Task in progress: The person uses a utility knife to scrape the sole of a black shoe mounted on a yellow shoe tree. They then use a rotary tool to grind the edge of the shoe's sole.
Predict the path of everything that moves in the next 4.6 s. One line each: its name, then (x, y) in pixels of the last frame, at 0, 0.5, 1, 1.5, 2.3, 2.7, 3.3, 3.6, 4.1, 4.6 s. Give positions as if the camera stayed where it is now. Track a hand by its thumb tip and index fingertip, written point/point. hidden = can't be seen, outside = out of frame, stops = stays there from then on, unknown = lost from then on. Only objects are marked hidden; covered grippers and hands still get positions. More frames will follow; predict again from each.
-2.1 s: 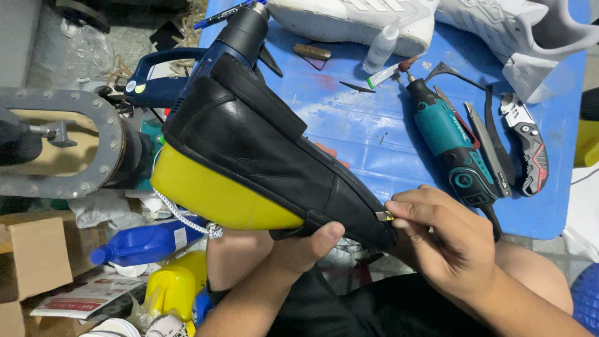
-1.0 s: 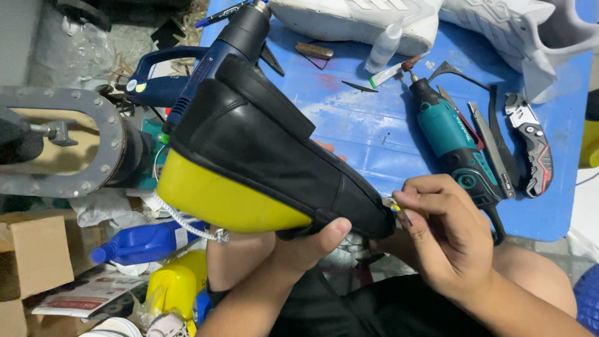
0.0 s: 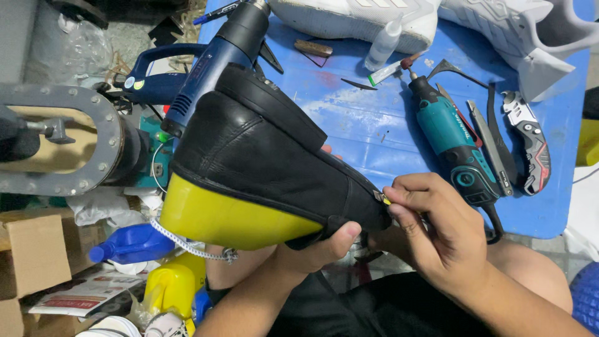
black leather shoe on yellow shoe tree: (267, 170) (268, 170) (275, 172) (279, 170) (292, 170) (298, 172) (303, 173) (307, 172) (335, 180) (313, 174)
small yellow utility knife: (387, 201) (386, 205) (388, 207) (389, 208) (391, 210) (393, 210) (392, 210) (393, 210) (439, 201) (405, 217)
left hand: (351, 231)/(324, 156) (353, 233)/(325, 160) (355, 241)/(332, 161) (358, 240)/(340, 167) (358, 252)/(360, 211) (362, 251)/(363, 210) (364, 254)/(365, 212) (362, 259)/(369, 219) (377, 274)/(384, 205) (349, 248)/(353, 156)
right hand: (393, 206)/(392, 191) (391, 210)/(393, 193) (396, 211)/(397, 196) (395, 210)/(396, 196) (398, 211)/(400, 196) (400, 212)/(401, 199) (399, 211)/(400, 198) (401, 211)/(401, 198) (443, 209)/(440, 195) (409, 224)/(406, 205)

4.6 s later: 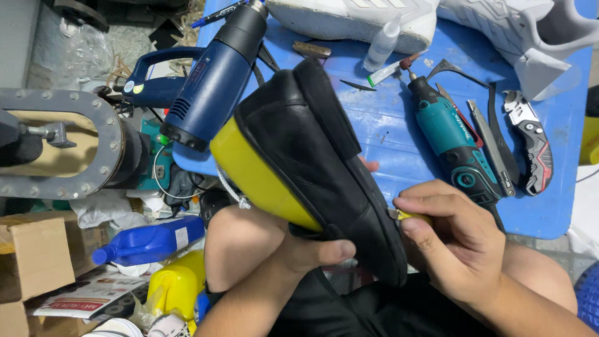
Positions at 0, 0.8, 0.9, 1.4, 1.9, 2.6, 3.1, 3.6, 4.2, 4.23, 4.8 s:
black leather shoe on yellow shoe tree: (314, 173) (297, 191) (297, 193) (297, 196) (327, 184) (349, 188) (354, 191) stops
small yellow utility knife: (406, 216) (392, 209) (392, 209) (391, 212) (415, 209) (414, 212) (389, 216) (385, 218) (403, 214) (407, 214) (382, 219)
left hand: (349, 247)/(353, 155) (371, 244)/(339, 161) (372, 245)/(338, 163) (373, 250)/(351, 172) (346, 257)/(364, 170) (326, 229)/(368, 187) (322, 230)/(367, 197) stops
right hand: (410, 223)/(407, 204) (396, 214)/(398, 197) (396, 214)/(398, 197) (396, 216)/(396, 199) (425, 214)/(416, 199) (403, 219)/(394, 209) (401, 218)/(395, 212) (400, 220)/(391, 216) stops

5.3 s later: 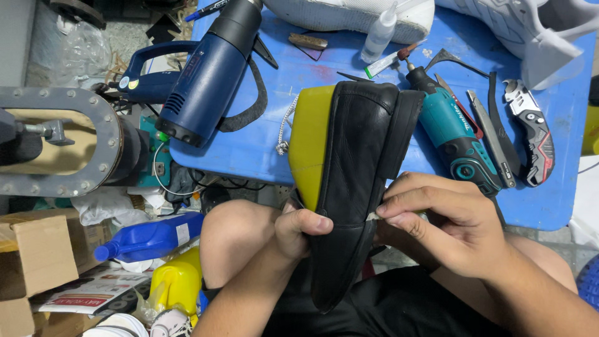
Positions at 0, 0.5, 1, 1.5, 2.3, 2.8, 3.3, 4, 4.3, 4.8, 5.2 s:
black leather shoe on yellow shoe tree: (351, 187) (348, 184) (345, 183) (350, 185) (342, 179) (318, 153) (302, 121) stops
small yellow utility knife: (378, 216) (379, 215) (405, 207) (382, 214) (395, 209) (380, 139) stops
teal rotary tool: (449, 129) (449, 129) (449, 129) (449, 129) (449, 129) (431, 99) (465, 119) (439, 168) (454, 156) (438, 170) (419, 189)
left hand: (318, 224)/(365, 189) (318, 221)/(368, 187) (319, 222)/(367, 182) (319, 225)/(368, 187) (315, 218)/(366, 173) (287, 167)/(310, 145) (292, 110)/(289, 91) (428, 248)/(394, 179) (403, 238)/(387, 181) (263, 102)/(259, 86) (328, 83)/(278, 42)
right hand: (394, 219)/(385, 213) (392, 218)/(388, 210) (399, 209)/(392, 201) (397, 214)/(393, 208) (402, 209)/(395, 201) (396, 127)/(411, 104) (439, 128)/(473, 86) (461, 127)/(442, 123) (487, 114)/(455, 115) (415, 181)/(420, 139) (403, 204)/(408, 157)

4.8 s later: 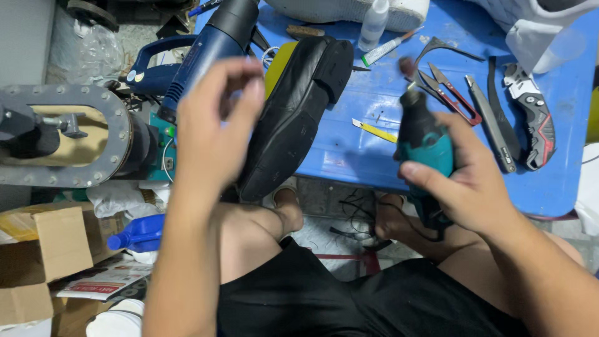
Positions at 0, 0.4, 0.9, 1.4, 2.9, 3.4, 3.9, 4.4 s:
black leather shoe on yellow shoe tree: (293, 112) (300, 118) (317, 144) stops
teal rotary tool: (427, 157) (411, 179) (395, 194) (393, 201) (382, 201) (383, 201) (378, 201) (378, 200)
left hand: (256, 93)/(253, 78) (324, 76)/(277, 39) (339, 115)/(286, 80) (337, 129)/(291, 67) (336, 126)/(288, 66) (333, 122)/(288, 68) stops
right hand: (407, 170)/(413, 129) (398, 195)/(404, 149) (388, 214)/(386, 172) (386, 223)/(384, 177) (375, 223)/(372, 174) stops

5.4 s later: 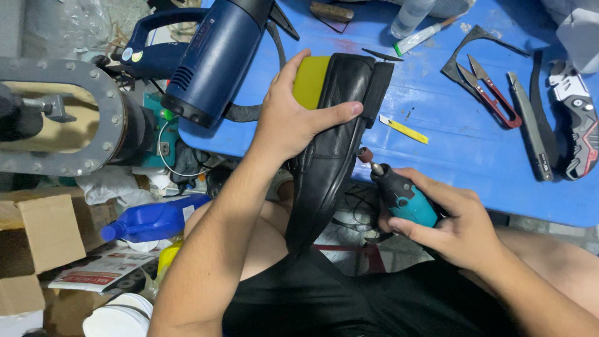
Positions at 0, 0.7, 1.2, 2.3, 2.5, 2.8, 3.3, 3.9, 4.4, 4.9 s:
teal rotary tool: (412, 204) (405, 213) (415, 207) (404, 203) (403, 204) (400, 203) (399, 207) (409, 200) (409, 202) (416, 206)
left hand: (355, 113)/(302, 52) (354, 110)/(301, 51) (354, 112)/(325, 60) (340, 122)/(302, 76) (338, 122)/(302, 76) (338, 121)/(300, 76) (339, 122)/(297, 78) (341, 121)/(299, 80) (366, 124)/(331, 52) (373, 123)/(318, 51)

